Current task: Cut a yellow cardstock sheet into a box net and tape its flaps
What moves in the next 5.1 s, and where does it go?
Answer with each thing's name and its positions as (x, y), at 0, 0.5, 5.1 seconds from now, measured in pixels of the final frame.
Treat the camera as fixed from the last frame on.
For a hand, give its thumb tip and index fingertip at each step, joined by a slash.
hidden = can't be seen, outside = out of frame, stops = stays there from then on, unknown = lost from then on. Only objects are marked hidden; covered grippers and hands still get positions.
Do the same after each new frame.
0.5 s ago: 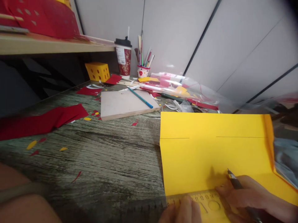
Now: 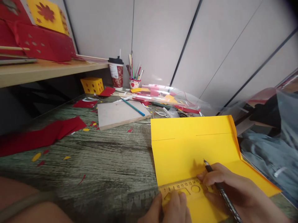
clear plastic stencil ruler: (168, 195) (168, 196) (192, 203)
black patterned pen: (223, 193) (226, 200) hidden

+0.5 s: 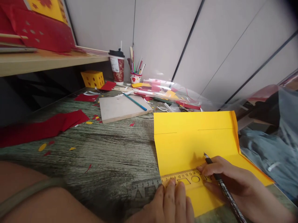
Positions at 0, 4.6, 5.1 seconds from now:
clear plastic stencil ruler: (170, 185) (193, 191) (191, 180)
black patterned pen: (225, 189) hidden (277, 215)
left hand: (186, 197)/(187, 197) outside/(213, 213) (208, 200)/(209, 193)

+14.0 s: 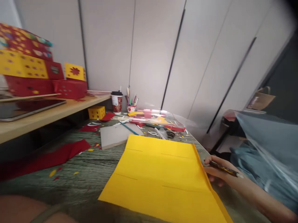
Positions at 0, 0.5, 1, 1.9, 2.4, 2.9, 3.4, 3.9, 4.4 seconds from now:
yellow cardstock sheet: (163, 177) (182, 136) (197, 103) (154, 98) (162, 103) (151, 90) (175, 98) (177, 82) (171, 71)
black patterned pen: (223, 168) (234, 150) (246, 128) (131, 140) (131, 140) hidden hidden hidden hidden
black-handled scissors: (168, 133) (168, 133) (168, 133) hidden hidden (199, 133) (210, 143) (203, 148) (196, 176)

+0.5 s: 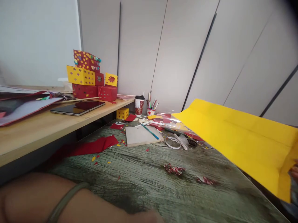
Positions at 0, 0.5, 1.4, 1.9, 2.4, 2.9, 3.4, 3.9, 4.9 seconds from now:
yellow cardstock sheet: (208, 147) (230, 112) (181, 104) (191, 111) (181, 98) (208, 107) (214, 92) (209, 83) (212, 87)
black patterned pen: (288, 175) outside (155, 142) (155, 142) hidden hidden hidden hidden hidden
black-handled scissors: (189, 142) (189, 142) hidden hidden (233, 146) (253, 161) (242, 164) (230, 194) (234, 195)

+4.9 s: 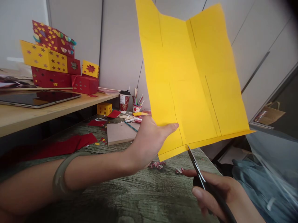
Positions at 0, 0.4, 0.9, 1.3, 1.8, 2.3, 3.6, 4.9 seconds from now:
yellow cardstock sheet: (191, 84) (189, 85) (190, 85) (191, 87) (190, 90) (188, 91) (186, 96) (195, 86)
black-handled scissors: (203, 181) (203, 182) (206, 182) (204, 182) (203, 183) (204, 183) (206, 183) (233, 180)
left hand: (184, 124)/(182, 108) (187, 125)/(184, 108) (183, 125)/(182, 113) (182, 126)/(182, 118) (181, 128)/(181, 122) (181, 127)/(181, 116) (181, 127)/(180, 114) (181, 127)/(179, 116)
right hand: (188, 187)/(180, 178) (191, 189)/(180, 177) (194, 188)/(182, 177) (192, 190)/(184, 177) (190, 190)/(183, 181) (190, 190)/(182, 182) (191, 188)/(185, 180) (225, 187)/(238, 219)

